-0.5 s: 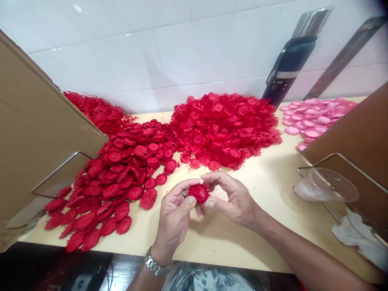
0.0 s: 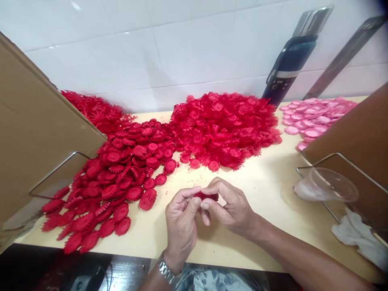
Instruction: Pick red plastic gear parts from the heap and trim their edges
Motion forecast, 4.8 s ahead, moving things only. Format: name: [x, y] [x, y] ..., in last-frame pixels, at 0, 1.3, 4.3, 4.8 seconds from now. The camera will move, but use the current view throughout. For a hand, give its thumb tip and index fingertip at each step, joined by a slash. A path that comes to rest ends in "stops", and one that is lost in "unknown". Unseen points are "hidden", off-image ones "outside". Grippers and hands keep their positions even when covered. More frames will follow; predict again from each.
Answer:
small bunch of red plastic gear parts: [207, 196] [200, 201] hidden hidden
left hand: [201, 195]/[200, 192] [197, 200]/[191, 181] unknown
right hand: [204, 200]/[204, 197] [203, 216]/[192, 189] unknown

